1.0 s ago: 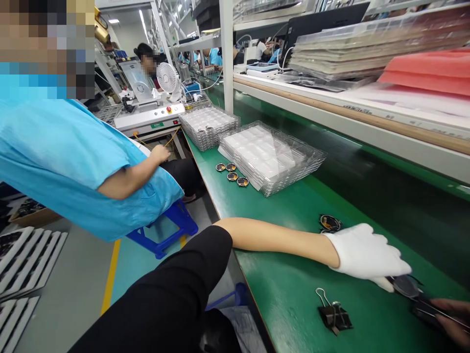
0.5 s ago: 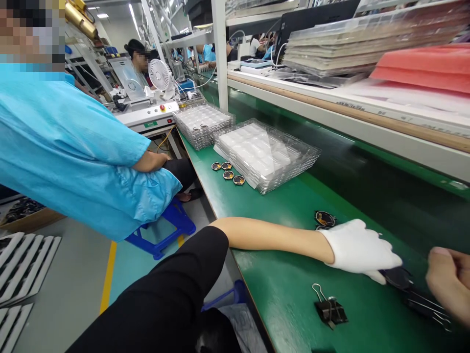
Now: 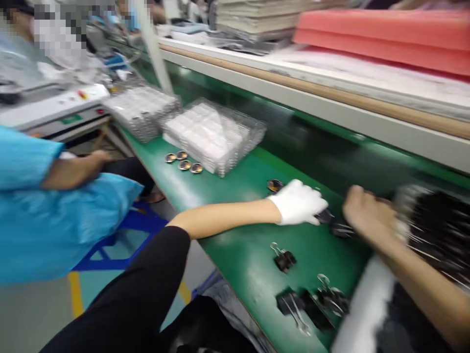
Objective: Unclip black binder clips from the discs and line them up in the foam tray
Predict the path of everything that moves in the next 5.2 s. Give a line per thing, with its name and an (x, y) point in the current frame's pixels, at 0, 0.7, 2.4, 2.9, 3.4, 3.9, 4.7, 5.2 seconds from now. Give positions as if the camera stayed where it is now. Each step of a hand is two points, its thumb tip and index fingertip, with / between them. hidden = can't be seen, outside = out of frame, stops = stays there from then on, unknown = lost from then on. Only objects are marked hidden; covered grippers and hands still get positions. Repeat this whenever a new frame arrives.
dark round disc: (325, 215) (328, 217) (344, 225) (350, 232) (351, 236) (349, 235) (364, 252) (422, 285)
black binder clip: (340, 230) (340, 228) hidden hidden hidden (363, 241) (388, 267) (434, 295)
black binder clip: hidden (316, 212) (329, 221) (335, 227) (336, 231) (335, 227) (337, 237) (392, 267)
left hand: (318, 221)/(314, 210) (319, 220)/(315, 205) (330, 224)/(337, 222) (325, 239)/(331, 234) (309, 220)/(334, 241) (334, 233)/(322, 222) (330, 231)/(328, 231) (389, 249)/(381, 239)
right hand: (359, 191)/(355, 199) (380, 191)/(360, 194) unknown

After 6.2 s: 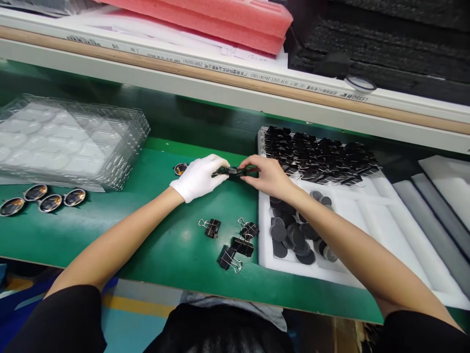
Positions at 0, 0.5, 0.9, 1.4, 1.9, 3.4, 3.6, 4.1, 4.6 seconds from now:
dark round disc: (233, 172) (227, 181) (226, 181) (226, 181) (230, 182) (258, 180) (249, 175) (240, 171) (241, 175)
black binder clip: (242, 173) (236, 182) (234, 183) (236, 183) (238, 182) (263, 180) (254, 173) (249, 172) (249, 175)
black binder clip: (224, 172) (220, 181) (220, 183) (219, 181) (223, 182) (252, 182) (245, 175) (232, 170) (233, 173)
left hand: (226, 175)/(227, 169) (223, 188)/(219, 178) (224, 188)/(220, 179) (221, 187)/(221, 177) (227, 190)/(226, 177) (262, 180)/(251, 183) (256, 174)/(246, 181) (245, 177)/(237, 181) (246, 175)/(239, 180)
right hand: (242, 177)/(237, 171) (238, 166)/(231, 162) (233, 146)/(230, 155) (240, 146)/(232, 156) (241, 146)/(234, 156) (264, 150)/(267, 178) (264, 140)/(265, 171) (257, 147)/(258, 171) (258, 149)/(258, 173)

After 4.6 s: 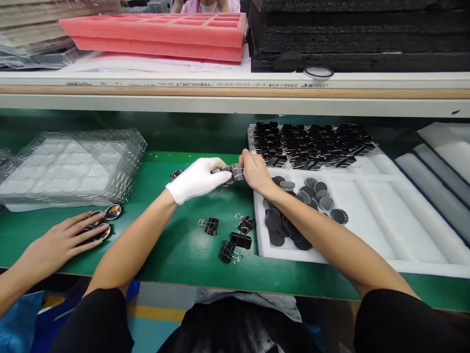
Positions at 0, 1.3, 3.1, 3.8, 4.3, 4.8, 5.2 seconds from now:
dark round disc: (228, 174) (230, 174) (389, 148) hidden hidden hidden hidden
black binder clip: (237, 173) (237, 174) (398, 150) hidden hidden hidden hidden
black binder clip: (220, 173) (221, 175) (380, 147) hidden hidden hidden hidden
round black and orange component: hidden hidden (190, 183) (190, 183) (190, 183) (190, 183) (202, 175)
round black and orange component: hidden (149, 212) (149, 212) (149, 212) (149, 212) (181, 186) (181, 185)
bunch of round black and orange components: (97, 224) (97, 224) (97, 224) (97, 224) (134, 234) (166, 197) (169, 200)
right hand: (242, 147)/(245, 170) (244, 146)/(244, 172) (374, 151)/(371, 147) unknown

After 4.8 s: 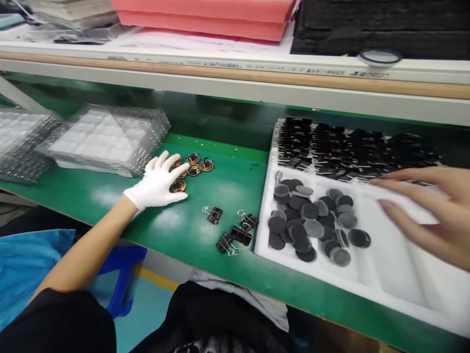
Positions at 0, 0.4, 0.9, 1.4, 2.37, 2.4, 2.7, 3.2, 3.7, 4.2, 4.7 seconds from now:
black binder clip: (248, 222) (248, 222) (248, 222) (248, 222) (243, 178) (241, 177) (243, 176) (245, 180) (247, 178) (245, 177) (236, 175)
dark round disc: hidden hidden (285, 187) (236, 178) (227, 175) (227, 175) (225, 176) (229, 181) (235, 181) (235, 180) (225, 172)
round black and orange component: (207, 165) (216, 163) (235, 179) (235, 180) (227, 177) (227, 177) (224, 178) (228, 183) (235, 182) (234, 182) (231, 179)
left hand: (187, 193)/(188, 165) (218, 166)/(217, 161) (238, 188)/(237, 169) (240, 188)/(236, 173) (230, 180)/(225, 170) (229, 180)/(224, 170) (226, 182)/(223, 174) (230, 186)/(224, 179) (237, 184)/(231, 175) (239, 185)/(232, 177) (229, 179)/(230, 159)
right hand: (380, 201)/(367, 182) (285, 218)/(276, 210) (282, 194)/(279, 189) (240, 181)/(236, 180) (247, 171)/(252, 184) (245, 170)/(251, 184) (244, 151)/(245, 152) (237, 146)/(241, 146) (244, 145)/(248, 146) (243, 145)/(247, 148) (229, 220)/(227, 204)

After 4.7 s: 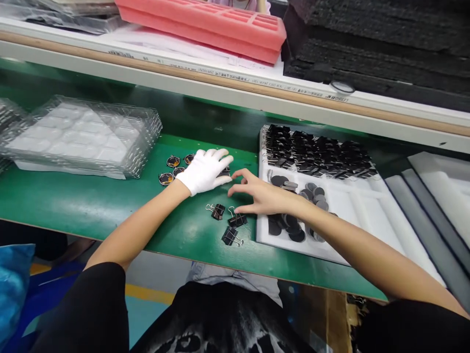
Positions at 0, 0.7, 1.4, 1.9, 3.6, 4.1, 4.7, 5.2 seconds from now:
black binder clip: (230, 175) (218, 173) (223, 176) (226, 177) (395, 172) (385, 178) hidden hidden
black binder clip: (237, 220) (239, 178) (241, 179) (241, 178) (381, 177) hidden hidden hidden
dark round disc: (225, 172) (225, 173) (231, 177) (234, 178) (375, 175) hidden hidden hidden
round black and orange component: (229, 178) (225, 175) (232, 178) (234, 179) (374, 176) hidden hidden hidden
round black and orange component: (178, 172) (178, 172) (178, 172) (178, 172) (178, 172) (178, 172) (222, 179) (233, 187)
bunch of round black and orange components: (170, 172) (170, 172) (170, 172) (170, 172) (170, 172) (180, 177) (176, 174) (176, 174)
left hand: (229, 178)/(228, 160) (222, 180)/(213, 171) (228, 184)/(219, 173) (231, 185)/(224, 174) (228, 169)/(229, 163) (184, 173)/(186, 160) (232, 183)/(229, 172) (236, 189)/(240, 168)
right hand: (236, 214)/(231, 200) (233, 149)/(240, 147) (243, 145)/(239, 148) (240, 145)/(239, 151) (373, 179)/(386, 170) unknown

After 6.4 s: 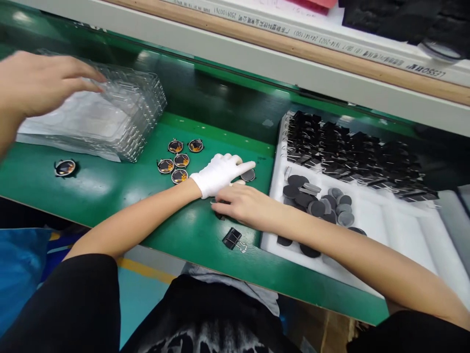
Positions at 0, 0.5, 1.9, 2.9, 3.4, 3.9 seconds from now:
black binder clip: (220, 208) (255, 173) (250, 171) (225, 156) (226, 162) (231, 168)
black binder clip: (232, 238) (232, 238) (232, 238) (250, 174) stops
dark round disc: (248, 175) (232, 168) (241, 170) (233, 158) (235, 163) (240, 170)
round black and orange component: (248, 176) (232, 170) (241, 172) (233, 160) (235, 165) (239, 172)
left hand: (241, 178)/(252, 166) (236, 173)/(231, 155) (242, 178)/(236, 168) (227, 163)/(224, 150) (228, 168)/(226, 156) (232, 174)/(233, 161)
right hand: (222, 208)/(216, 210) (259, 168)/(259, 172) (252, 131)/(248, 136) (251, 177)/(239, 168) (247, 131)/(250, 135) (260, 136)/(256, 138)

